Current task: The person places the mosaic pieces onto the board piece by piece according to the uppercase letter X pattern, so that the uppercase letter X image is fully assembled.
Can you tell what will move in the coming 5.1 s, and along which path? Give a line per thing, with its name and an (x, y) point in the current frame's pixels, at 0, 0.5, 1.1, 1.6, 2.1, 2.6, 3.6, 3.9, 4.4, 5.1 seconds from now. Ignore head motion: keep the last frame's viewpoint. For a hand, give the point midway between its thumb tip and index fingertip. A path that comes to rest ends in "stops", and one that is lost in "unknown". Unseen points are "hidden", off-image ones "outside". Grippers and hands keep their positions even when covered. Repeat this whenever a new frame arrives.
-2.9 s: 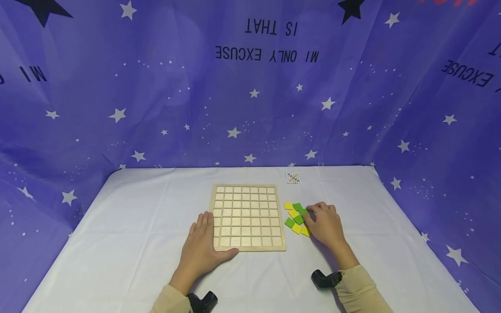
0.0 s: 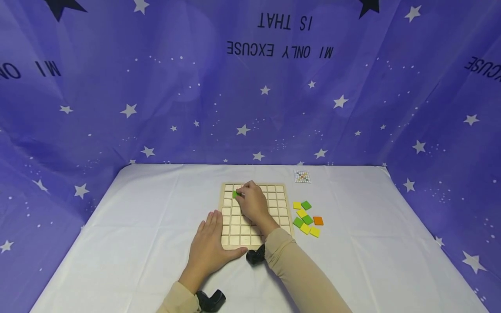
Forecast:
green square tile: (306, 205) (306, 205) (306, 204) (305, 203) (279, 196) (248, 200) stops
orange square tile: (318, 221) (318, 221) (318, 221) (318, 221) (318, 221) (318, 221) (318, 221) (318, 221) (318, 221) (309, 210)
right hand: (234, 195) (248, 193) (304, 200) (305, 204) (277, 194) (247, 199) (248, 203) (274, 203) (314, 215) (306, 211)

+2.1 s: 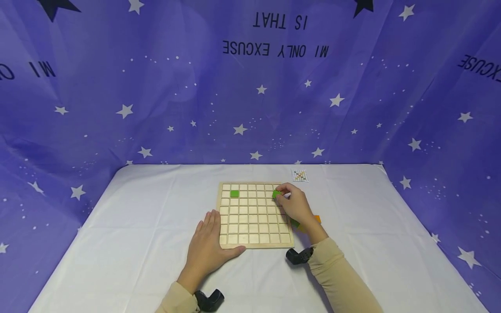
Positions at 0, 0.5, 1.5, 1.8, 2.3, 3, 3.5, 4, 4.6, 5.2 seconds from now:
green square tile: (276, 195) (246, 200) stops
orange square tile: (317, 218) (317, 218) (317, 218) (317, 218) (317, 218) (306, 208) (260, 207) (253, 208) stops
right hand: (275, 193) (244, 199) (245, 202) (272, 202) (312, 214) (304, 209) (259, 207) (250, 208) (253, 211) (296, 210)

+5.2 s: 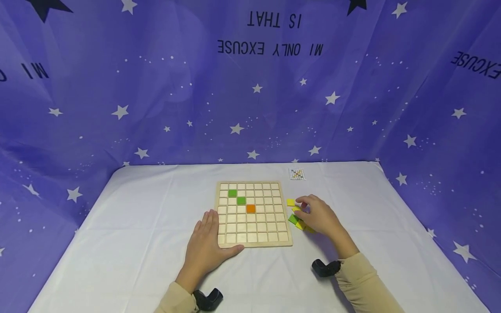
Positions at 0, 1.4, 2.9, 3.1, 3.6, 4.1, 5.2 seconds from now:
green square tile: hidden (299, 211) (260, 217) stops
green square tile: (294, 219) (294, 219) (294, 219) (294, 219) (294, 219) (293, 219) (273, 223)
right hand: (293, 208) (299, 213) (258, 219) (261, 217) (295, 215) (292, 221) (271, 224)

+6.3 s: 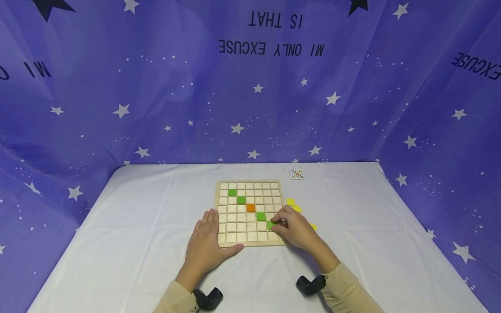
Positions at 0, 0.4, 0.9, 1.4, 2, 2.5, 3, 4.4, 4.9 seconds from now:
yellow square tile: (291, 202) (291, 202) (291, 202) (290, 204) (282, 195) (268, 191) stops
right hand: (270, 228) (270, 229) (288, 204) (289, 206) (283, 195) (268, 191) (265, 191) (297, 214) (290, 205)

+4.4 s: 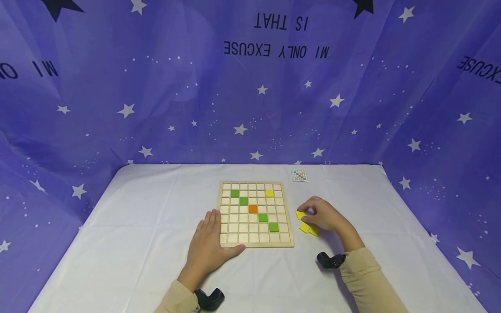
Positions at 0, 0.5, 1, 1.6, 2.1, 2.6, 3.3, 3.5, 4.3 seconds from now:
yellow square tile: (301, 214) (293, 205) (266, 199) (261, 200) stops
yellow square tile: (305, 228) (305, 228) (305, 228) (305, 228) (305, 228) (305, 228) (299, 220) (286, 215) (243, 216)
right hand: (300, 216) (292, 207) (265, 200) (259, 201) (270, 204) (300, 220) (298, 220) (284, 215) (240, 217)

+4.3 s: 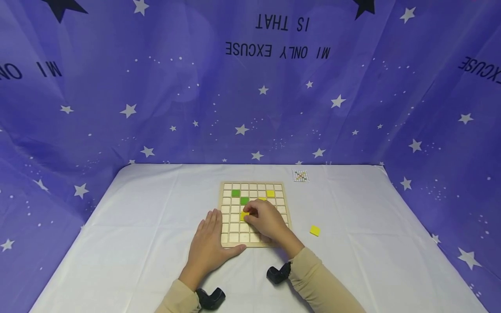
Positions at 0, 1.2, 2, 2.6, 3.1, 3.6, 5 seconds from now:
yellow square tile: (315, 230) hidden (315, 229) (275, 219) (237, 224) (234, 225) (233, 227)
right hand: (242, 216) (288, 220) (311, 231) (270, 222) (232, 227) (229, 227) (230, 231)

